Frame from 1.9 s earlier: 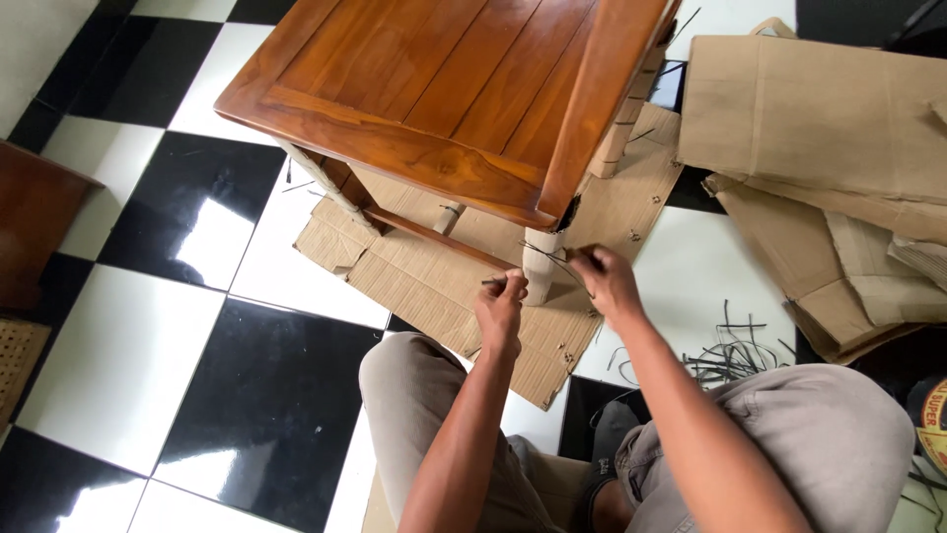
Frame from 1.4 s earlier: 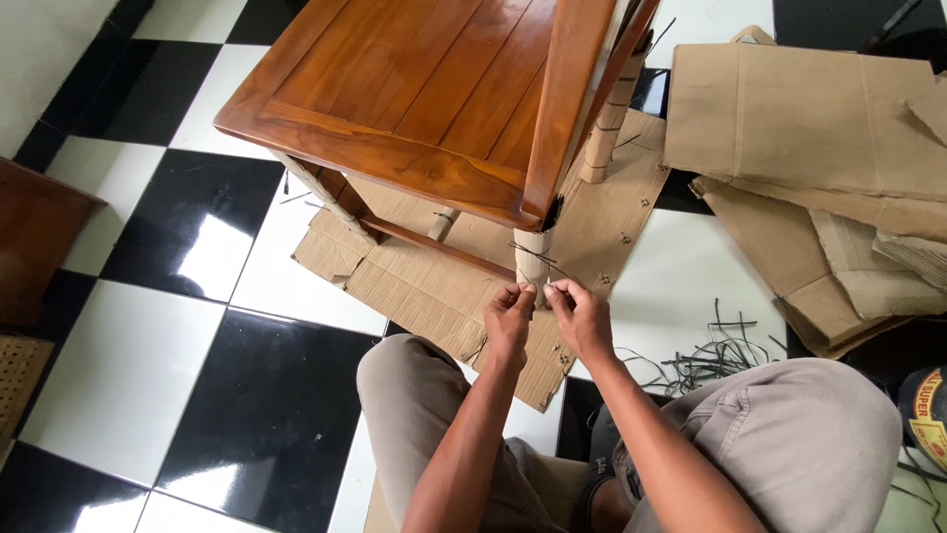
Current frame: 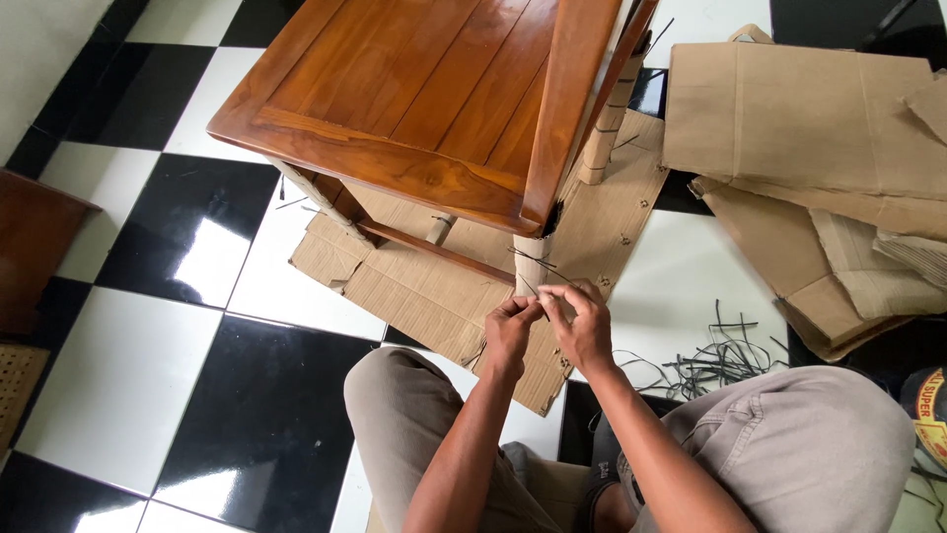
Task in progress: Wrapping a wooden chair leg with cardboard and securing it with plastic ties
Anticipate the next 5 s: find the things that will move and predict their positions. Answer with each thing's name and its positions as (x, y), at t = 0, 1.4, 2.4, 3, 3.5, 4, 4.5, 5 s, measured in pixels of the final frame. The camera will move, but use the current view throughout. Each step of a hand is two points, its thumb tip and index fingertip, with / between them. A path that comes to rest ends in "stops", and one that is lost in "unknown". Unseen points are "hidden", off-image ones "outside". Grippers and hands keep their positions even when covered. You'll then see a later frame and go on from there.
left hand: (545, 302)/(540, 303) (541, 303)/(539, 301) (538, 294)/(535, 299) (538, 308)/(538, 310) (529, 289)/(533, 293) (529, 291)/(533, 287) (541, 303)/(538, 283) (531, 294)/(525, 292)
right hand: (545, 295)/(541, 290) (551, 311)/(549, 309) (555, 301)/(552, 290) (555, 300)/(538, 296) (550, 296)/(545, 297) (546, 288)/(547, 291) (547, 292)/(548, 299) (550, 286)/(551, 282)

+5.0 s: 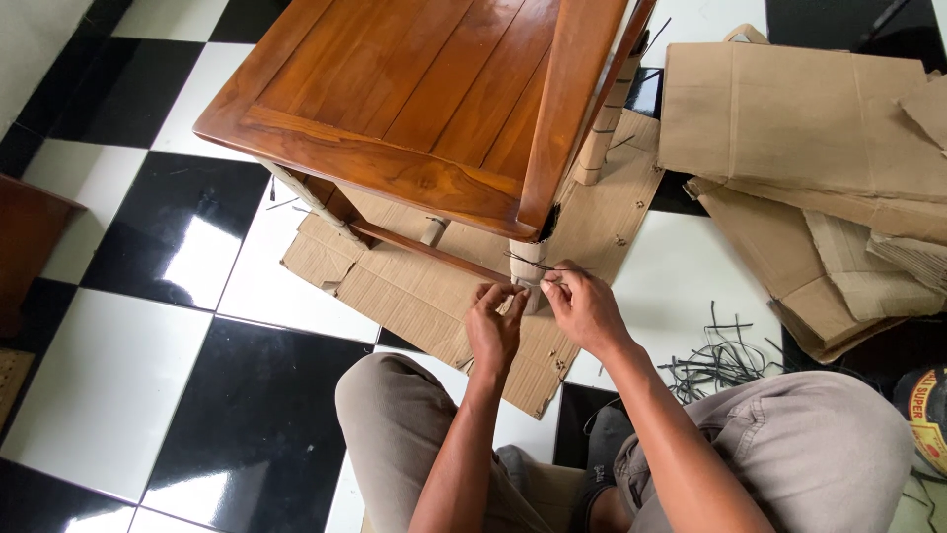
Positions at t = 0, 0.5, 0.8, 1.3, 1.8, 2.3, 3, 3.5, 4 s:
left hand: (529, 295)/(522, 294) (517, 288)/(514, 290) (513, 289)/(511, 288) (520, 297)/(519, 300) (528, 304)/(525, 306) (512, 295)/(512, 298) (542, 308)/(538, 309) (536, 304)/(534, 306) (534, 315)/(534, 304)
right hand: (547, 287)/(548, 283) (551, 282)/(550, 284) (553, 283)/(553, 284) (555, 290)/(554, 292) (558, 294)/(555, 295) (554, 288)/(554, 290) (543, 301)/(541, 298) (542, 291)/(538, 301) (545, 297)/(532, 295)

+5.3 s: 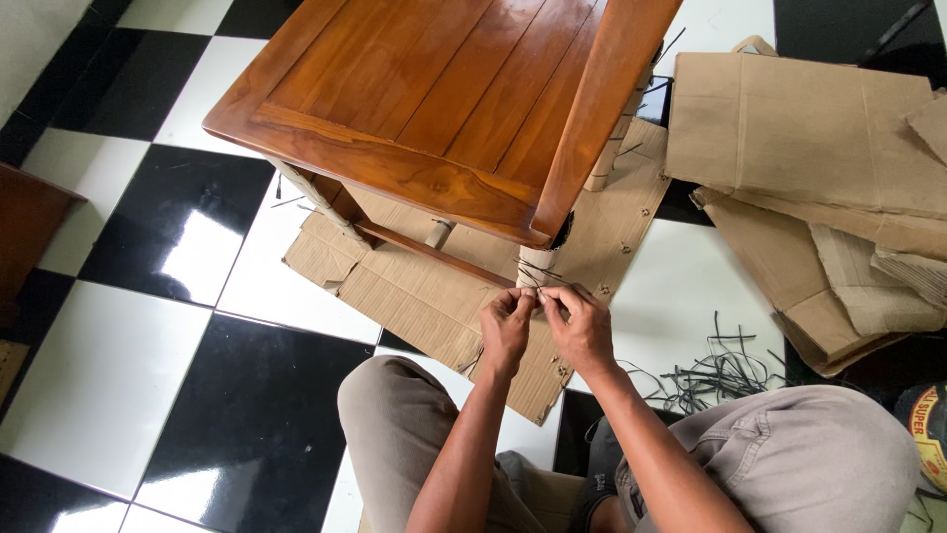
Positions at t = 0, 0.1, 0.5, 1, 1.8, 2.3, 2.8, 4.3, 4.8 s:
left hand: (531, 294)/(537, 297) (531, 294)/(537, 296) (531, 295)/(537, 298) (530, 294)/(537, 298) (532, 303)/(532, 293) (526, 297)/(526, 293) (516, 291)/(521, 289) (548, 309)/(549, 305) (602, 338)/(603, 336)
right hand: (546, 297)/(541, 297) (547, 296)/(544, 292) (544, 297)/(539, 293) (546, 303)/(536, 298) (546, 302)/(540, 296) (547, 300)/(542, 295) (562, 295)/(557, 291) (561, 324)/(568, 325) (665, 349)/(666, 350)

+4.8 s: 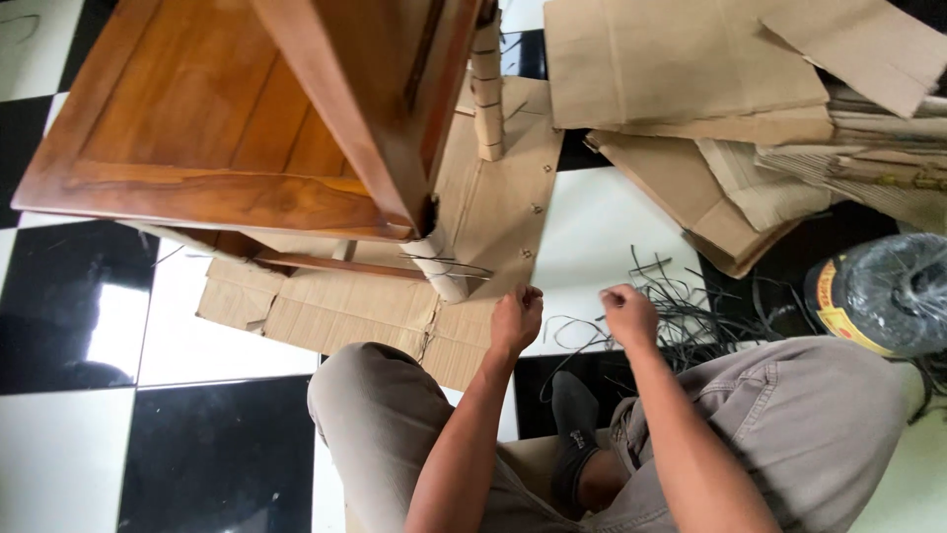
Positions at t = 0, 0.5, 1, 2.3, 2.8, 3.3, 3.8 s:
black plastic tie: hidden hidden (596, 326) (601, 282) (537, 311) (495, 311) (474, 301)
left hand: (540, 303)/(541, 301) (560, 311)/(557, 309) (559, 314)/(556, 312) (555, 291)/(553, 305) (536, 320)/(532, 323) (496, 323)/(495, 324) (433, 301)/(433, 302)
right hand: (602, 298)/(604, 298) (656, 318)/(654, 315) (620, 350)/(608, 344) (646, 273)/(649, 262) (545, 303)/(533, 291) (500, 316)/(492, 305) (515, 294)/(523, 297)

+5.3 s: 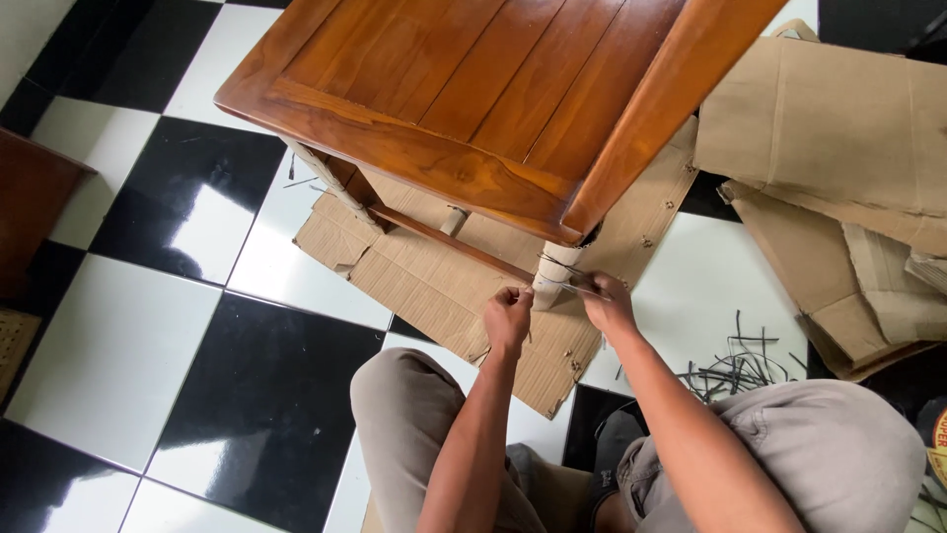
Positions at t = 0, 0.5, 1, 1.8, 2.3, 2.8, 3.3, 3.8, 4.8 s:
black plastic tie: (556, 287) (544, 297) (539, 311) stops
left hand: (529, 298)/(529, 303) (523, 284)/(523, 284) (536, 303)/(537, 306) (535, 315)/(531, 316) (551, 313)/(546, 314) (548, 314)/(543, 314) (540, 319)/(538, 311) (540, 317)/(539, 316) (540, 317)/(539, 326)
right hand: (573, 286)/(574, 282) (557, 303)/(562, 308) (549, 321)/(547, 320) (556, 325)/(554, 322) (545, 334)/(544, 336) (545, 333)/(549, 322) (557, 339)/(544, 327) (553, 339)/(550, 328) (552, 328)/(546, 321)

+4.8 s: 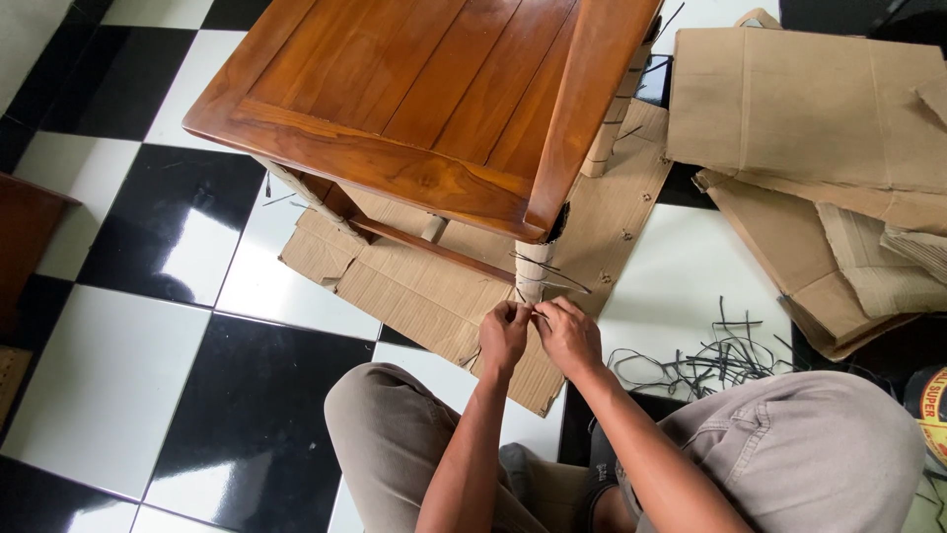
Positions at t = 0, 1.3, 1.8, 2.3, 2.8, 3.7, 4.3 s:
left hand: (528, 308)/(528, 317) (528, 325)/(527, 303) (523, 315)/(519, 312) (505, 306)/(505, 308) (498, 300)/(497, 304) (506, 309)/(506, 309) (528, 321)/(527, 315)
right hand: (539, 318)/(533, 311) (539, 316)/(530, 313) (557, 308)/(553, 304) (550, 301)/(555, 300) (555, 317)/(535, 306) (560, 299)/(544, 298) (561, 304)/(546, 298)

